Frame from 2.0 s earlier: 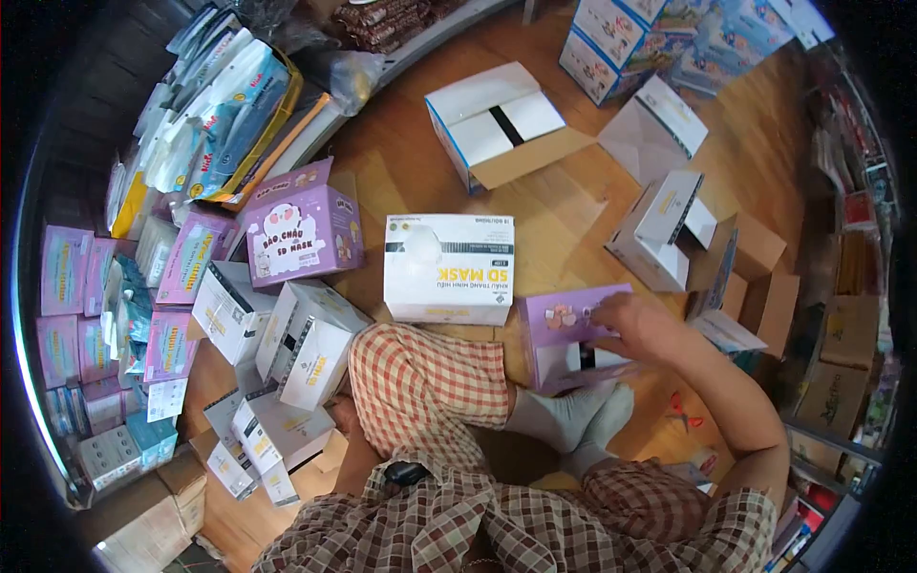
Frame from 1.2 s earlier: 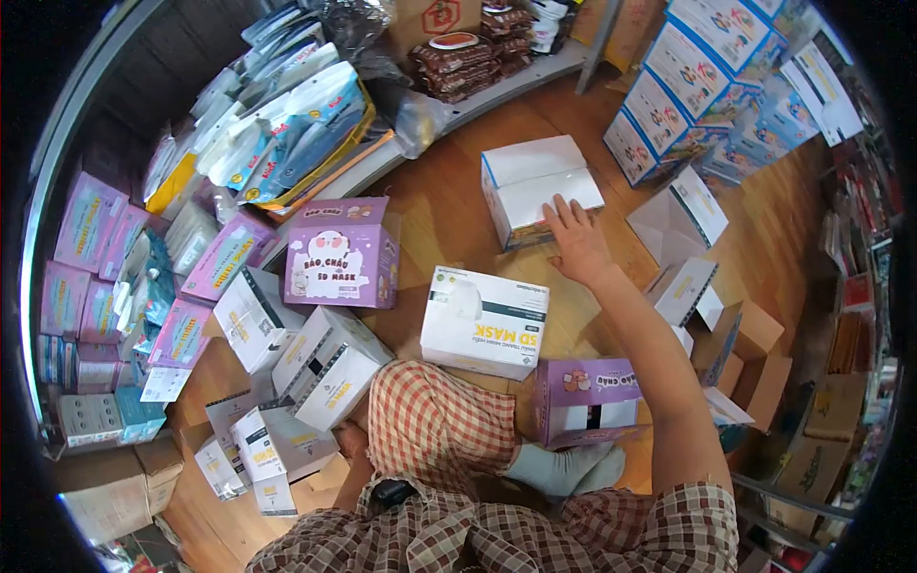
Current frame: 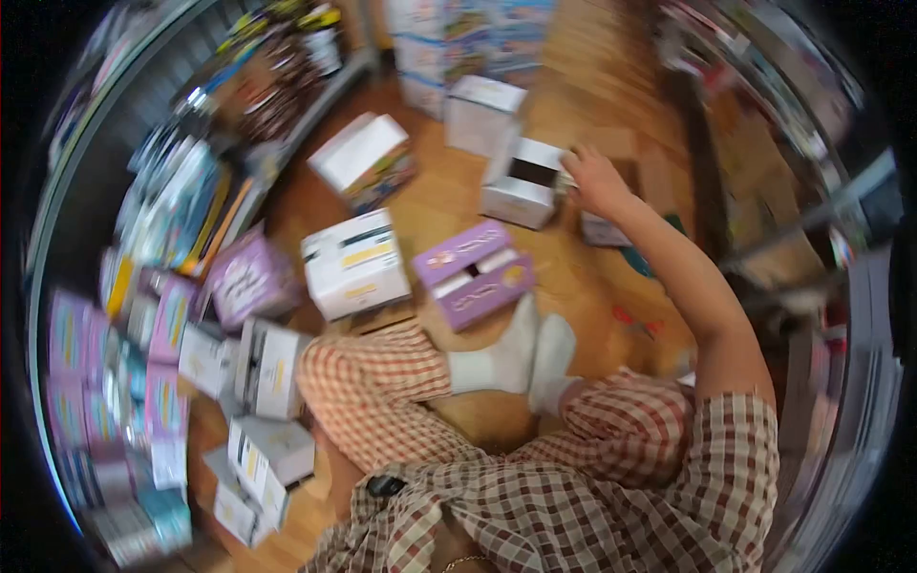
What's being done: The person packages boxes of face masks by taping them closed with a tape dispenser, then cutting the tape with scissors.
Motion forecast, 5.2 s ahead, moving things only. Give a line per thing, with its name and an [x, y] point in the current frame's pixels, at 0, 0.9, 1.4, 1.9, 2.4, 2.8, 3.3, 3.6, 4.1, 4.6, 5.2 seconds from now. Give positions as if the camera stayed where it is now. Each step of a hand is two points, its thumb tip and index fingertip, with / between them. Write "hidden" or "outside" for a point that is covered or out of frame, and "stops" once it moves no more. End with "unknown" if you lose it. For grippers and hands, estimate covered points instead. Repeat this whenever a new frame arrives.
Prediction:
roll of clear packing tape: hidden [692, 352] [665, 350] [670, 191] [605, 218] [608, 227] [613, 245] [600, 253] [600, 264] [594, 273] [585, 261]
left hand: [403, 323]/[431, 322] [433, 335]/[417, 328] [490, 359]/[482, 341] [584, 275]/[589, 241] [575, 260]/[574, 237] [568, 276]/[565, 245] [565, 293]/[567, 262] [555, 290]/[564, 271] [532, 294]/[546, 278] [527, 299]/[545, 290] [556, 303]/[561, 276]
right hand: [572, 190]/[565, 163] [691, 346]/[697, 347] [666, 346]/[669, 343] [699, 207]/[684, 200] [631, 243]/[622, 232] [625, 288]/[627, 264] [622, 320]/[624, 290] [606, 322]/[610, 291] [581, 340]/[599, 322] [582, 346]/[593, 336] [582, 329]/[585, 273]

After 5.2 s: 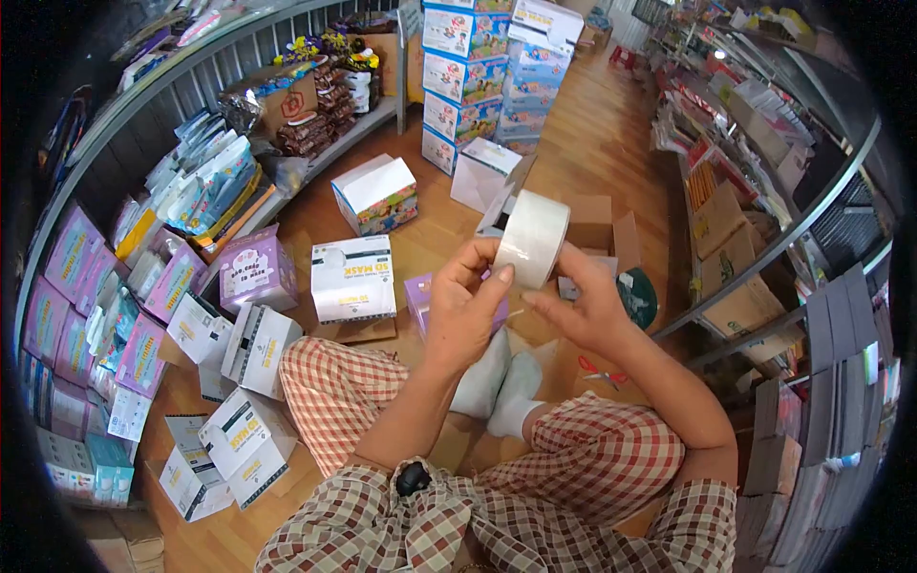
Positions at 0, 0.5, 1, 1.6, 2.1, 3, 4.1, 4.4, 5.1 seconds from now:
roll of clear packing tape: [532, 239] [530, 238] [512, 239] [506, 237] [499, 236] [511, 252] stops
left hand: [509, 269]/[515, 252] [511, 283]/[513, 250] [512, 277]/[503, 245] [502, 279]/[496, 244] [490, 278]/[491, 244] [467, 269]/[489, 256] [499, 282]/[504, 259] [496, 283]/[503, 264] [492, 280]/[499, 255]
right hand: [529, 294]/[531, 248] [534, 289]/[531, 267] [526, 275]/[521, 268] [519, 277]/[509, 260] [527, 293]/[517, 268] [528, 307]/[523, 294] [509, 308]/[501, 277] [506, 310]/[505, 281] [505, 308]/[498, 277]

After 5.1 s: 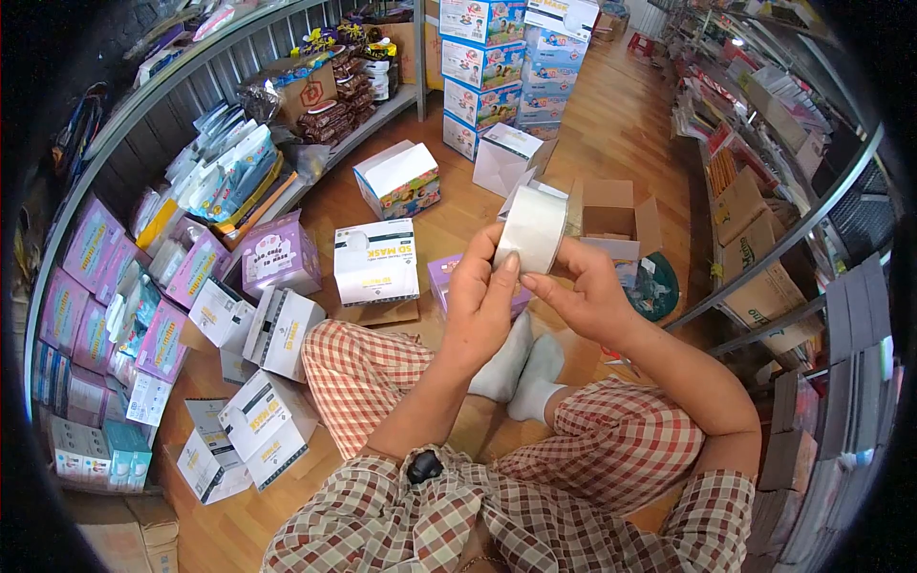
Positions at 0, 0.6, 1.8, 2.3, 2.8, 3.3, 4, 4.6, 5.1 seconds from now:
roll of clear packing tape: [530, 231] [529, 234] [521, 254] [547, 239] [549, 240] [541, 258] [543, 244] [536, 249] [526, 253]
left hand: [512, 253]/[519, 229] [506, 251]/[520, 243] [497, 250]/[514, 248] [521, 270]/[530, 262] [522, 273]/[533, 266] [509, 262]/[523, 263] [526, 276]/[530, 263] [517, 265]/[525, 260] [510, 264]/[516, 261]
right hand: [526, 282]/[519, 251] [522, 288]/[522, 259] [534, 306]/[528, 286] [531, 296]/[524, 260] [547, 292]/[536, 261] [554, 302]/[542, 280] [533, 300]/[523, 263] [546, 298]/[537, 270] [520, 319]/[513, 279]

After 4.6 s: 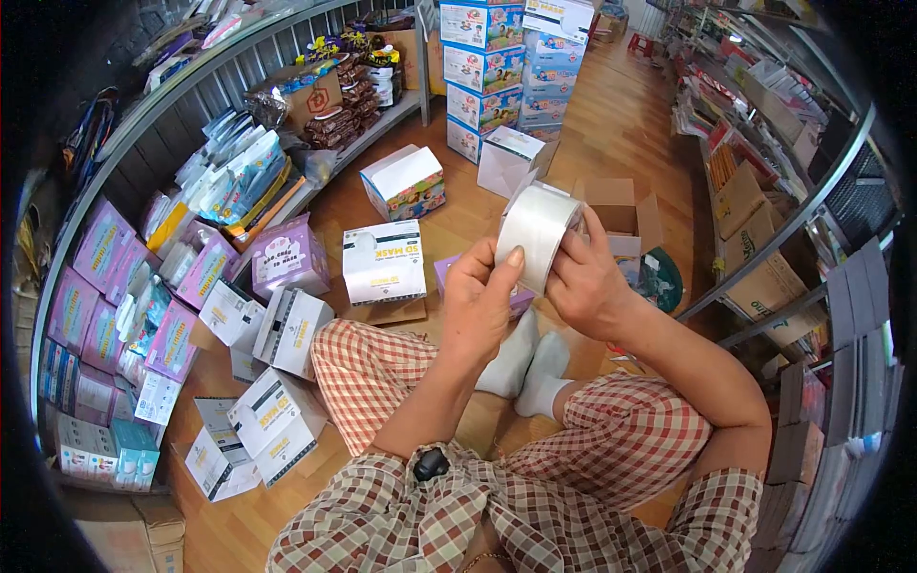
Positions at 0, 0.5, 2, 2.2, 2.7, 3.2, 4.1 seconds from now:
left hand: [519, 252]/[526, 247] [512, 252]/[518, 250] [515, 257]/[519, 239] [514, 257]/[517, 233] [516, 254]/[519, 234] [512, 252]/[520, 227] [495, 242]/[513, 230]
right hand: [548, 285]/[539, 258] [523, 306]/[516, 268] [529, 291]/[522, 266] [527, 288]/[520, 261] stops

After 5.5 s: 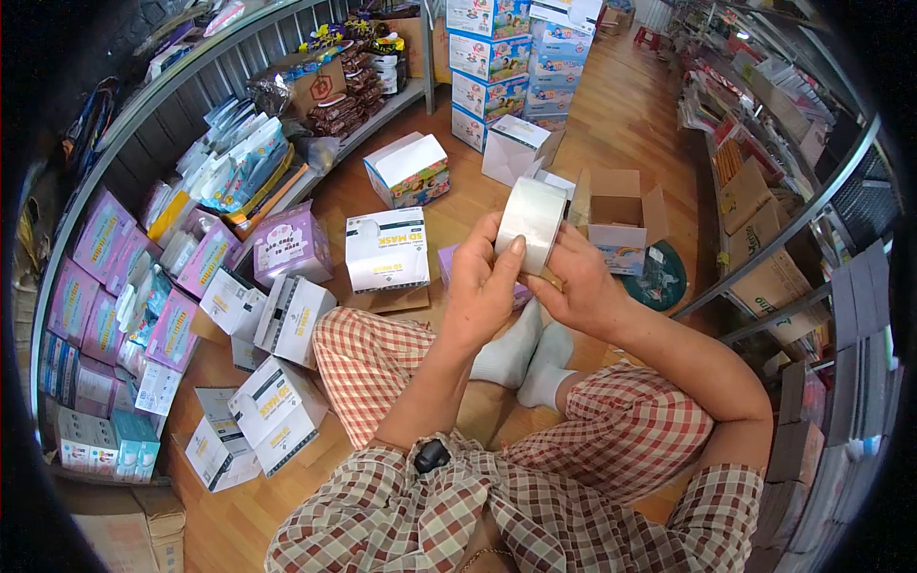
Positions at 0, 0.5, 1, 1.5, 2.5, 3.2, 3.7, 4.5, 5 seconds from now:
roll of clear packing tape: [530, 225] [525, 228] [527, 230] [525, 233] [528, 229] [527, 230] [506, 229] [517, 250] [521, 256]
left hand: [519, 238]/[528, 218] [517, 242]/[521, 230] [519, 246]/[523, 228] [518, 255]/[518, 243] [527, 249]/[526, 229] [508, 232]/[518, 226] [524, 255]/[516, 223] [547, 285]/[528, 270] [540, 282]/[532, 251]
right hand: [530, 278]/[522, 250] [525, 283]/[523, 257] [530, 286]/[527, 262] [530, 290]/[527, 262] [536, 282]/[537, 259] [530, 282]/[535, 261] [558, 252]/[565, 219] [564, 277]/[567, 264] [568, 265]/[574, 251]

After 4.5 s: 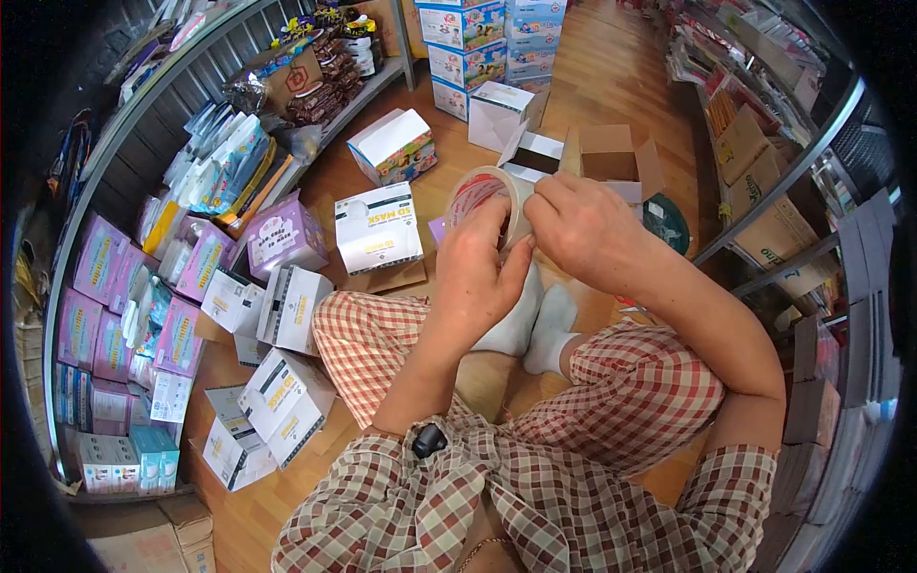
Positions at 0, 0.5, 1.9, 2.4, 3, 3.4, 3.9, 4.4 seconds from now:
roll of clear packing tape: [491, 209] [497, 215] [500, 178] [502, 180] [498, 172] [495, 173] stops
left hand: [528, 243]/[506, 230] [520, 241]/[509, 209] [474, 189]/[490, 167] [461, 186]/[488, 175] [478, 190]/[492, 172] [469, 187]/[490, 173] [485, 193]/[491, 176] [460, 190]/[478, 180]
right hand: [545, 233]/[546, 219] [547, 219]/[552, 204] [499, 233]/[525, 222] [499, 236]/[520, 221] [502, 225]/[516, 211] [497, 227]/[518, 214] [501, 227]/[517, 214] [495, 234]/[509, 218]

